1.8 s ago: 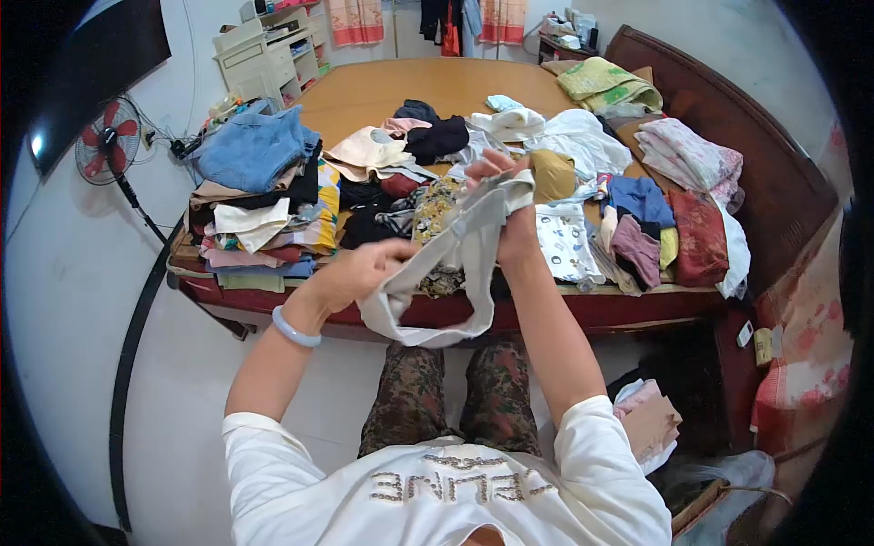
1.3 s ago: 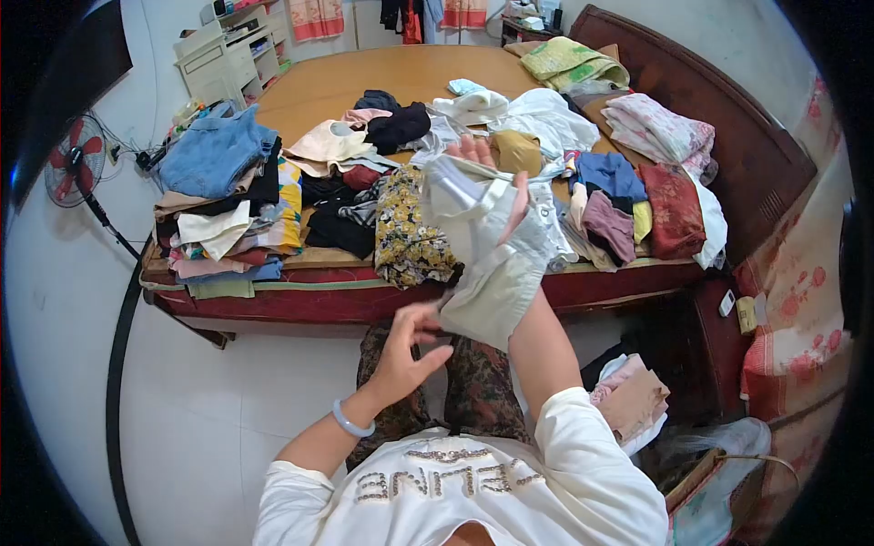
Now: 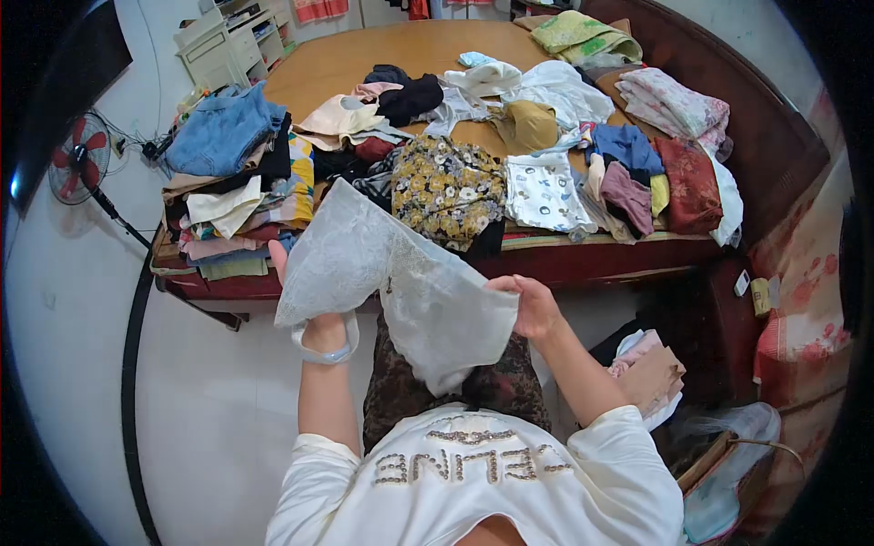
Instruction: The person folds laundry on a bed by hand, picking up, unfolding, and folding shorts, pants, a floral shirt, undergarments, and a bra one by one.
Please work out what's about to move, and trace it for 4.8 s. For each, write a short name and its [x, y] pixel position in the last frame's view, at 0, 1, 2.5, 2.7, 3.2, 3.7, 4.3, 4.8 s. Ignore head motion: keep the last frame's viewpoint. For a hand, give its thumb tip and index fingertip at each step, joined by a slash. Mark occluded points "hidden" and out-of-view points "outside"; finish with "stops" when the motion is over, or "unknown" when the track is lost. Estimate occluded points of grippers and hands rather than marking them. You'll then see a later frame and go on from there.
pale grey lace bra: [393, 280] [424, 299] [352, 240] [352, 236] [349, 249] [322, 265] [211, 322] [287, 351]
peach lace bra: [341, 120] [341, 120] [324, 114] [331, 117] [358, 35] [421, 107] [254, 256] [317, 305]
left hand: [272, 246]/[325, 219] [337, 286]/[352, 259] [353, 228]/[339, 226] [354, 230]/[340, 227] [344, 218]/[339, 228] [283, 205]/[295, 183] [178, 214]/[224, 185] [255, 252]/[268, 252]
right hand: [512, 291]/[491, 284] [540, 300]/[534, 295] [328, 133]/[333, 124] [335, 130]/[341, 127] [404, 5]/outside outside [344, 252]/[321, 246] [361, 296]/[327, 300]

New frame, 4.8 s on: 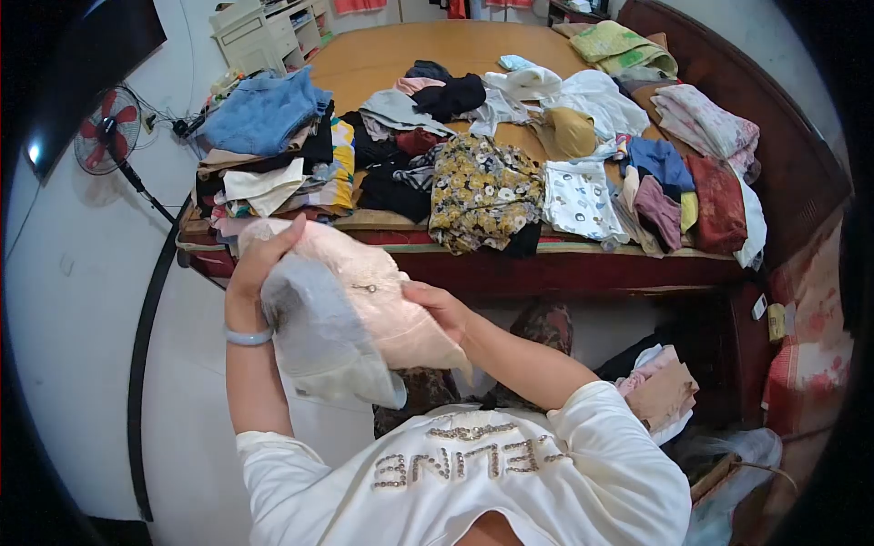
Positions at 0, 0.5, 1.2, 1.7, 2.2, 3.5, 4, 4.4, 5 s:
pale grey lace bra: [321, 334] [320, 335] [330, 368] [328, 373] [351, 369] [371, 254] [372, 243] [374, 252] [401, 269]
peach lace bra: [362, 289] [377, 310] [391, 337] [388, 333] [422, 319] hidden hidden hidden hidden
grey bra with wide band: [399, 111] [399, 111] [399, 111] [399, 111] [399, 111] [399, 111] [384, 103] [426, 58] [497, 148]
left hand: [299, 232]/[310, 234] [300, 217]/[330, 225] [296, 324]/[310, 314] [294, 334]/[301, 323] [325, 334]/[333, 338] [397, 184]/[389, 204] [395, 184]/[388, 205] [394, 185]/[388, 203] [387, 185]/[394, 188]
right hand: [405, 284]/[368, 287] [405, 356]/[387, 356] [471, 364]/[465, 363] [461, 344]/[457, 340] [482, 306]/[466, 298] [425, 138]/[428, 137] [408, 121]/[409, 118] [462, 27]/[448, 25] [443, 135]/[432, 125]

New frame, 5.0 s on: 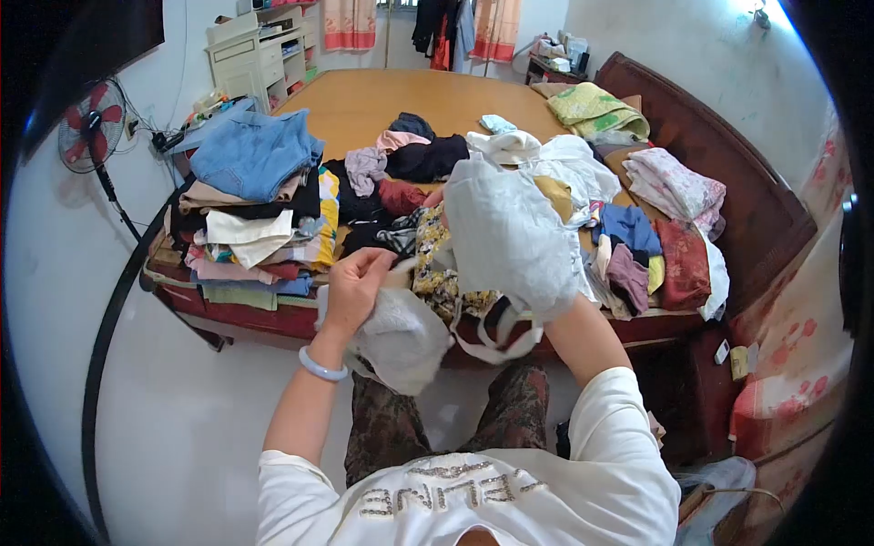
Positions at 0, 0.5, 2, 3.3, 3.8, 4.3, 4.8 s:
pale grey lace bra: [396, 341] [412, 427] [305, 323] [312, 289] [309, 294] [304, 302] hidden
grey bra with wide band: [508, 239] [413, 293] [366, 347] [369, 327] [370, 326] [372, 325] [415, 407]
white lace bra: [474, 176] [474, 176] [474, 176] [464, 166] [471, 131] [546, 143] [527, 210]
black garment: [426, 158] [426, 158] [426, 158] [383, 169] stops
left hand: [387, 257]/[392, 259] [439, 370]/[410, 353] [344, 268]/[337, 279] [362, 260]/[352, 271] [364, 257]/[354, 268] [359, 257]/[348, 267] [413, 318]/[396, 246]
right hand: [454, 217]/[442, 203] [425, 240]/[424, 228] [385, 322]/[375, 312] [416, 161]/[414, 151] [494, 118]/[487, 108] [580, 80]/[572, 67] [501, 118]/[482, 111]

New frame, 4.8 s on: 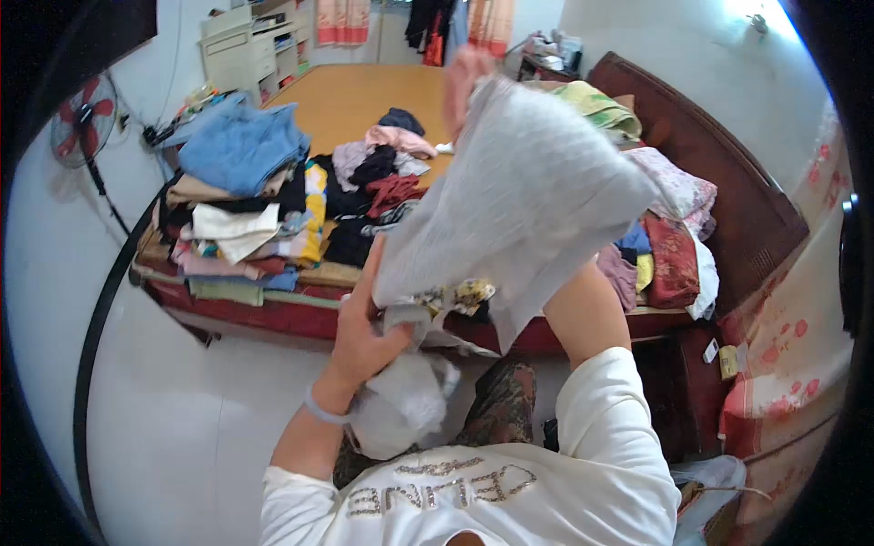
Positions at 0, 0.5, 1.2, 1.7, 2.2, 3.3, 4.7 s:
grey bra with wide band: [399, 403] [299, 464] [337, 481] [346, 477] [334, 466] [323, 474] [316, 471]
white lace bra: [512, 205] [365, 418] [372, 377] [376, 351] [395, 329] [386, 374] [340, 393]
left hand: [396, 313]/[379, 240] [292, 433]/[322, 390] [353, 454]/[366, 433] [364, 447]/[370, 442] [340, 432]/[348, 390] [323, 455]/[346, 439] [296, 424]/[313, 404]
right hand: [488, 112]/[469, 105] [487, 281]/[471, 269] [426, 311]/[386, 313] [409, 314]/[399, 292] [426, 314]/[414, 286] [448, 295]/[430, 282] [405, 342]/[396, 348]

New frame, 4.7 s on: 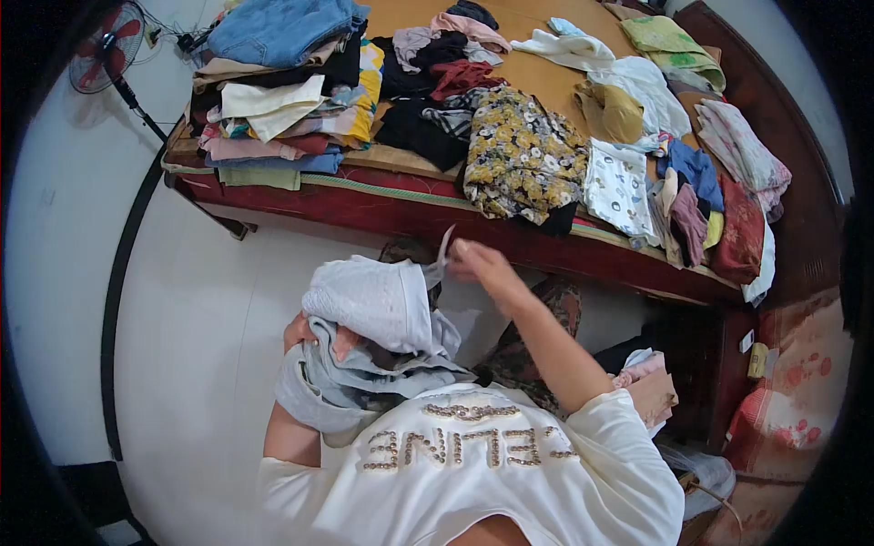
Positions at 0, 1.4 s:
grey bra with wide band: [335, 389] [353, 376]
white lace bra: [376, 303] [415, 266]
left hand: [319, 331]/[341, 308] [353, 314]/[389, 297]
right hand: [461, 243]/[447, 249] [454, 273]/[431, 258]

